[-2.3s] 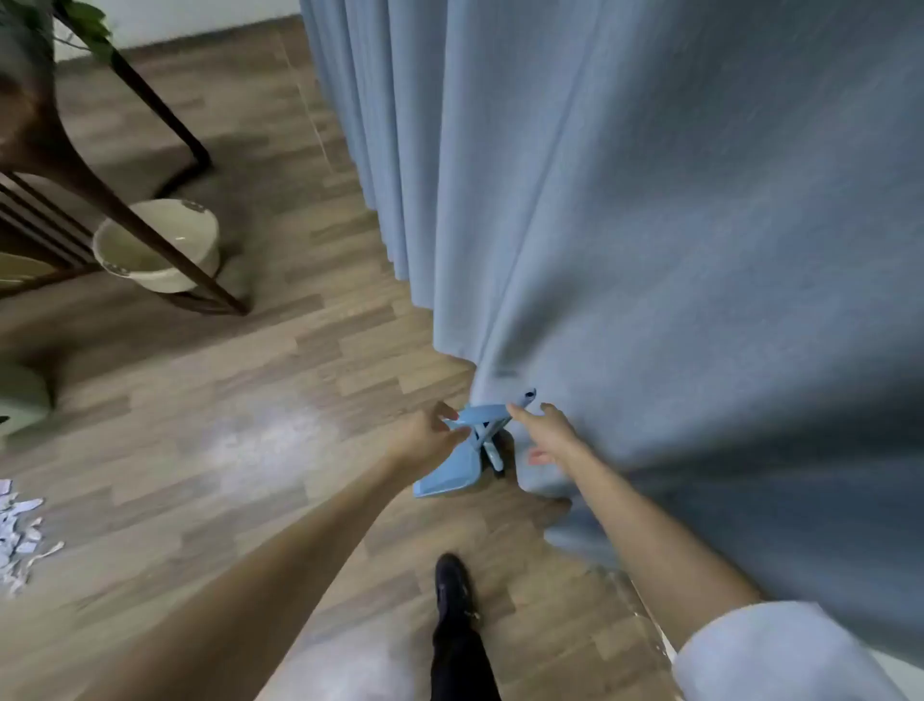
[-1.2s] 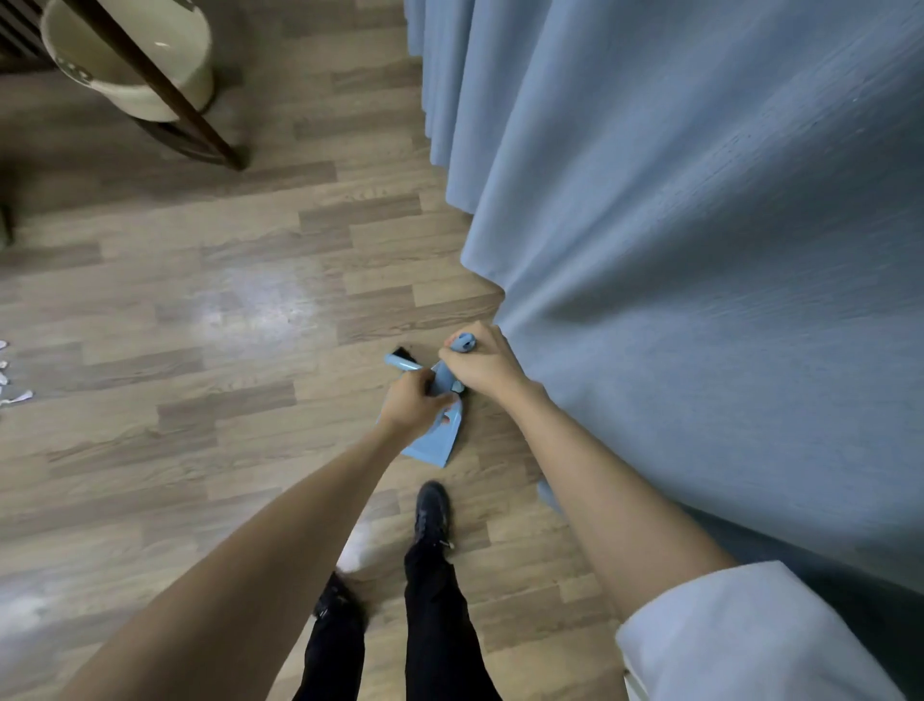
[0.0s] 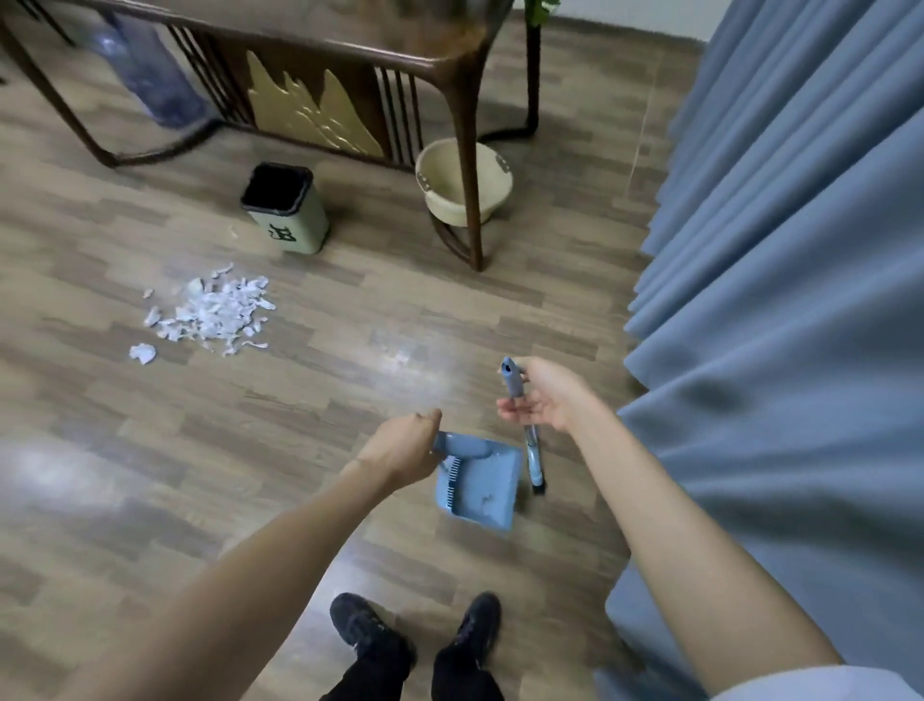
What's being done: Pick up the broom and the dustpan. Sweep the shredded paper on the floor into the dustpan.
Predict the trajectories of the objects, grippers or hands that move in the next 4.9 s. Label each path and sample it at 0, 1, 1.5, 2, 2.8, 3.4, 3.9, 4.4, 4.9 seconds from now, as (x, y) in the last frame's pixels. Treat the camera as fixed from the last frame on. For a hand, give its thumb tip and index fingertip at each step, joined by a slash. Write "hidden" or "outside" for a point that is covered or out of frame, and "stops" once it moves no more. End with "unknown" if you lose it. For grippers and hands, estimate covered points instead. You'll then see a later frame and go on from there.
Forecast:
blue broom with metal handle: (533, 451) outside outside outside (42, 153) outside outside outside outside
blue long-handled dustpan: (479, 480) outside outside outside outside outside outside outside outside
left hand: (438, 451)/(430, 431) outside outside outside outside outside outside outside outside
right hand: (500, 374)/(505, 386) (74, 290)/(72, 294) outside outside (81, 171)/(82, 175) outside/(1, 180) outside outside (10, 169)/(32, 171)

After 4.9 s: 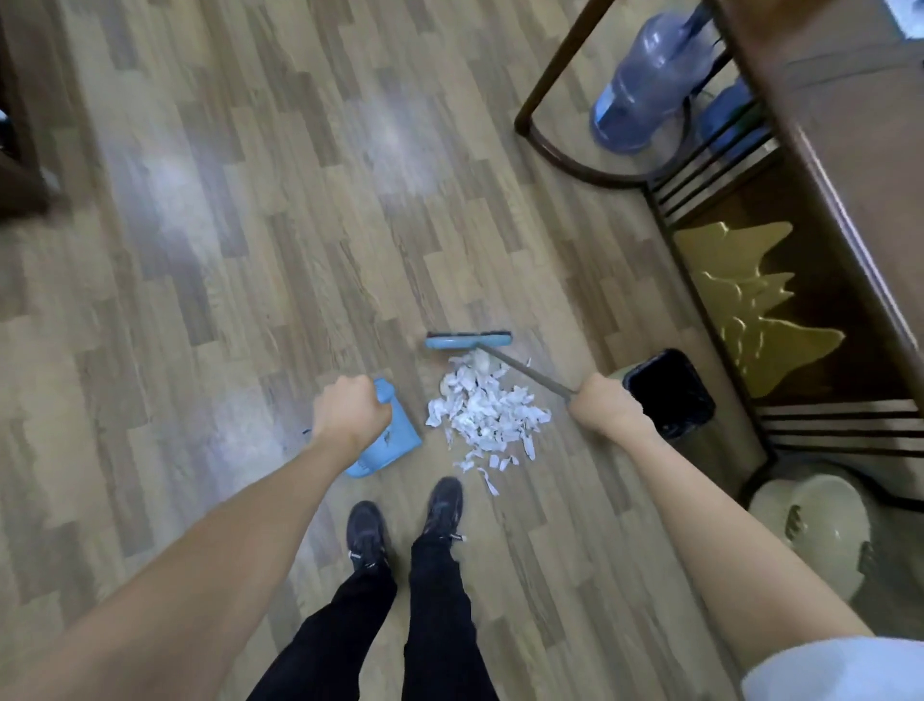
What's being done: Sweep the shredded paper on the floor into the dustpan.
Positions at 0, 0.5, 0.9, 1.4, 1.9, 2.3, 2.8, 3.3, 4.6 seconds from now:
blue broom with metal handle: (475, 343) (507, 355) (469, 416) (502, 387) (565, 407) (502, 471) (497, 435) (488, 397) (571, 560)
blue long-handled dustpan: (390, 437) (449, 432) (449, 442) (467, 421) (476, 459) (488, 466) (480, 451) (436, 488) (483, 615)
pile of shredded white paper: (487, 411) (478, 407) (477, 447) (477, 442) (476, 445) (469, 457) (463, 455) (456, 461) (472, 500)
left hand: (369, 405)/(366, 410) (427, 405)/(428, 414) (437, 397)/(434, 409) (436, 412)/(437, 423) (464, 436)/(456, 445) (479, 418)/(474, 429) (438, 439)/(433, 452) (382, 476)/(376, 496) (448, 596)/(448, 617)
right hand: (582, 400)/(590, 398) (539, 442)/(532, 448) (549, 489)/(552, 498) (617, 468)/(616, 482) (597, 502)/(595, 496) (559, 535)/(567, 541) (601, 503)/(601, 507) (552, 463)/(551, 470) (586, 655)/(588, 660)

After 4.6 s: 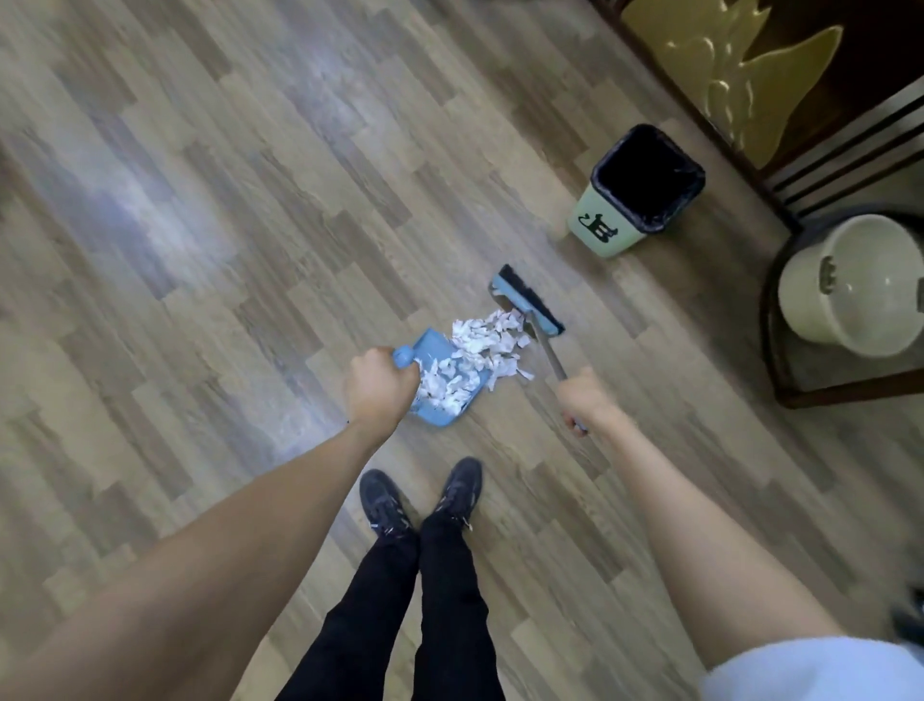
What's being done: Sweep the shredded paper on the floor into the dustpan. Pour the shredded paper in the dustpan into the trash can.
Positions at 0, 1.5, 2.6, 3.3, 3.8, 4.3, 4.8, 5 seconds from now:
blue broom with metal handle: (528, 308) (543, 377) (461, 305) (388, 418) (363, 369) (434, 316) (777, 229) outside
blue long-handled dustpan: (440, 379) (441, 431) (378, 416) (367, 405) (339, 349) (358, 286) (615, 230) (725, 156)
pile of shredded white paper: (474, 360) (470, 414) (389, 408) (369, 434) (345, 383) (366, 297) (586, 248) (669, 197)
left hand: (399, 373)/(397, 384) (405, 409)/(399, 418) (336, 394)/(339, 403) (318, 393)/(309, 410) (288, 302)/(269, 331) (282, 64)/(207, 82) outside outside
right hand: (569, 396)/(571, 398) (579, 481)/(571, 482) (507, 383)/(509, 388) (479, 493)/(489, 492) (502, 411)/(505, 421) (752, 353)/(764, 403) outside outside

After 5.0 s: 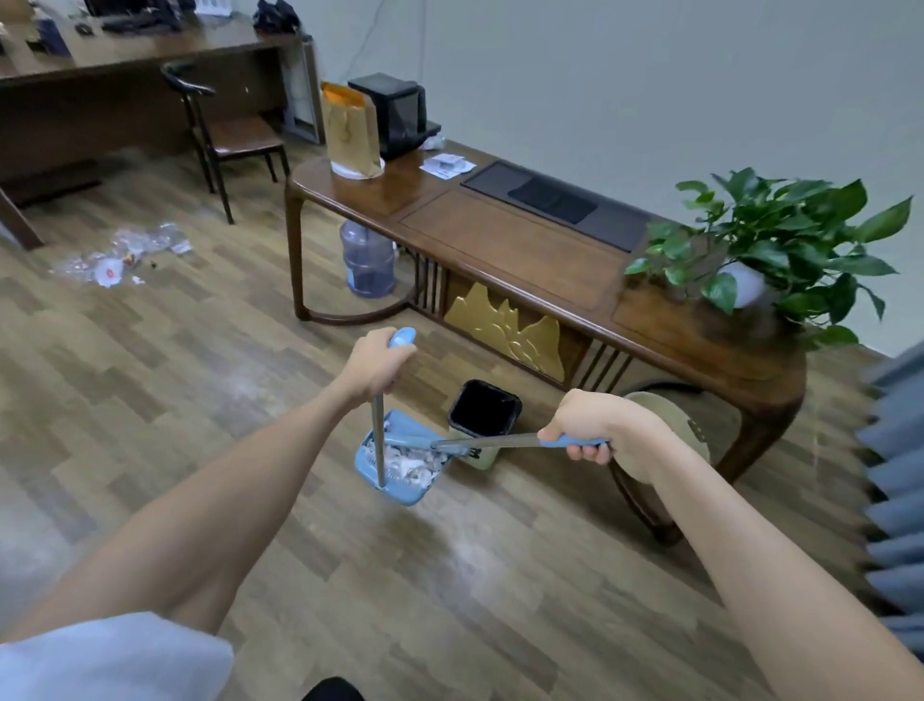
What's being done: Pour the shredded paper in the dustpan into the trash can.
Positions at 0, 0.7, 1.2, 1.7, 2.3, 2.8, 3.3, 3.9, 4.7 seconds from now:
blue broom with metal handle: (459, 445) (519, 313) (523, 308) (536, 308) (532, 288) (523, 289) (529, 287) stops
blue long-handled dustpan: (403, 457) (459, 319) (460, 299) (487, 306) (494, 326) (486, 317) (486, 315) (495, 321) (482, 320)
pile of shredded white paper: (409, 465) (464, 319) (463, 293) (489, 306) (501, 333) (493, 337) (492, 339) (476, 431) (476, 431)
left hand: (411, 353)/(402, 354) (498, 279)/(478, 284) (512, 315)/(494, 311) (525, 364)/(514, 356) (502, 414)/(501, 408) (501, 411)/(499, 406) (498, 414)/(498, 409) (501, 418)/(502, 415) (501, 409)/(501, 404)
right hand: (547, 437)/(559, 450) (575, 341)/(573, 353) (566, 352)/(561, 362) (580, 357)/(575, 366) (557, 354)/(552, 357) (554, 360)/(550, 360) (551, 356)/(545, 360) (551, 359)/(543, 363) (554, 350)/(545, 355)

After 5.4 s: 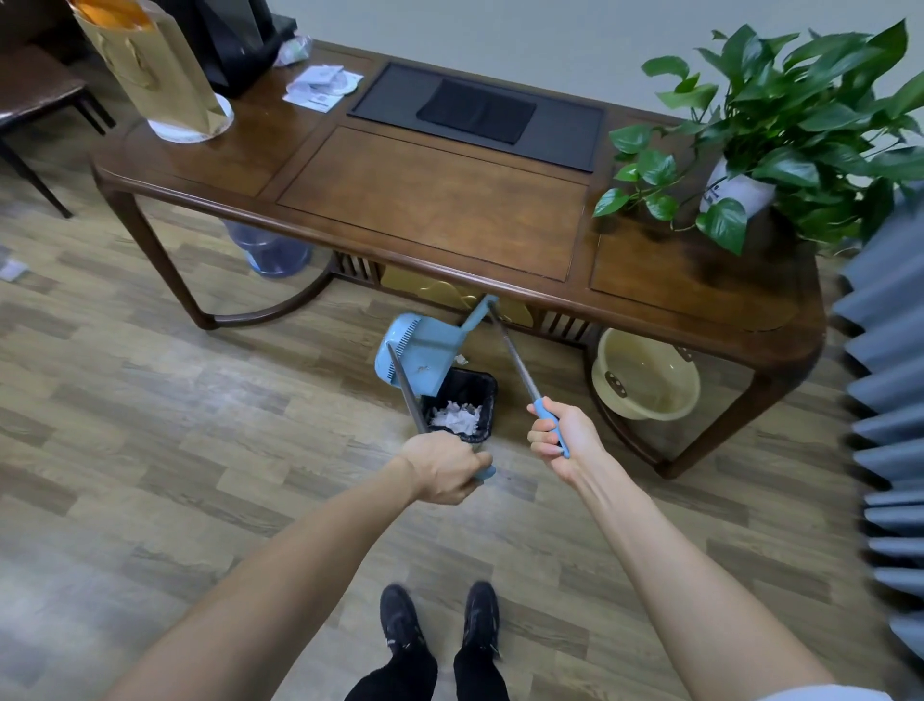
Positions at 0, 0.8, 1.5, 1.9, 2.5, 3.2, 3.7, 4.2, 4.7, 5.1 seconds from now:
blue broom with metal handle: (488, 306) (434, 302) (413, 295) (355, 297) (348, 345) (350, 359) (424, 348) (477, 338) (488, 320) (503, 320)
blue long-handled dustpan: (419, 354) (336, 335) (367, 325) (347, 342) (344, 361) (282, 361) (374, 362) (437, 400) (438, 369) (455, 380)
left hand: (479, 475)/(470, 462) (315, 311)/(303, 317) (347, 326)/(348, 324) (318, 347)/(321, 338) (314, 362)/(319, 357) (336, 348)/(319, 357) (435, 428)/(417, 421) (483, 494)/(479, 478) (429, 512)/(446, 501) (435, 519)/(454, 508)
right hand: (541, 406)/(531, 411) (486, 357)/(487, 368) (449, 337)/(449, 337) (410, 342)/(414, 343) (406, 363)/(406, 355) (413, 381)/(414, 388) (537, 387)/(538, 395) (573, 401)/(570, 413) (538, 407)/(527, 402) (548, 397)/(540, 400)

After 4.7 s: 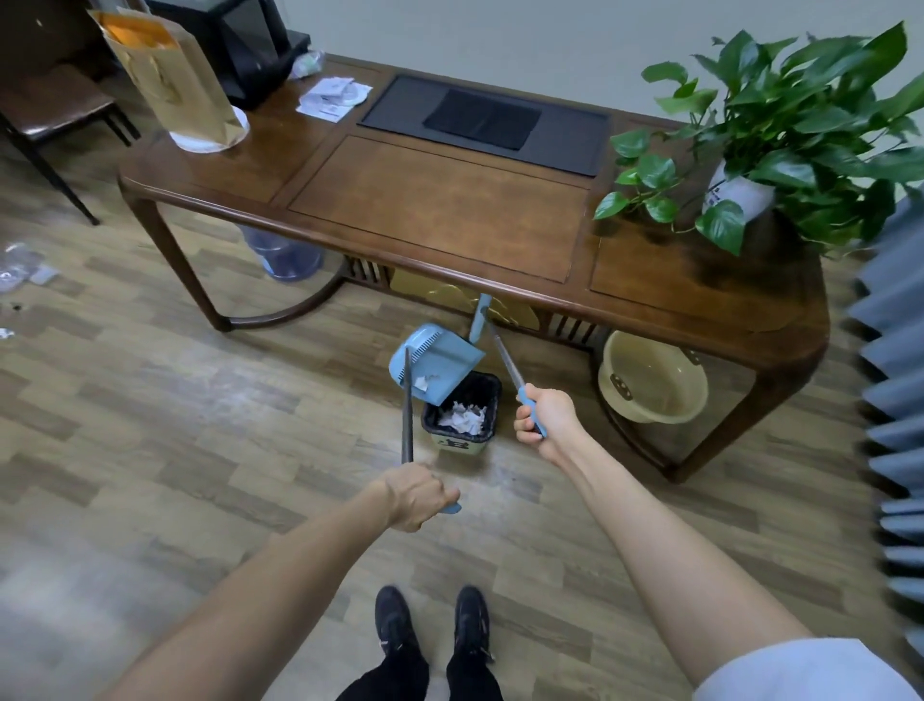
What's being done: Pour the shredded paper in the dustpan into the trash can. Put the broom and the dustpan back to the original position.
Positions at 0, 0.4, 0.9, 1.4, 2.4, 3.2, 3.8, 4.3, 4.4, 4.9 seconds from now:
blue broom with metal handle: (482, 315) (496, 315) (511, 317) (556, 341) (502, 505) (541, 494) outside outside outside outside
blue long-handled dustpan: (435, 363) (452, 374) (457, 363) (419, 344) (455, 502) (463, 482) (732, 682) outside outside outside
left hand: (424, 499)/(441, 490) (430, 507)/(449, 498) (434, 505)/(453, 496) (468, 368)/(446, 370) (520, 382)/(501, 336) (550, 311)/(562, 348) outside outside outside outside
right hand: (529, 400)/(521, 395) (540, 390)/(532, 392) (550, 400)/(539, 401) (557, 348)/(558, 349) (454, 295)/(500, 324) (593, 307)/(610, 324) outside unknown

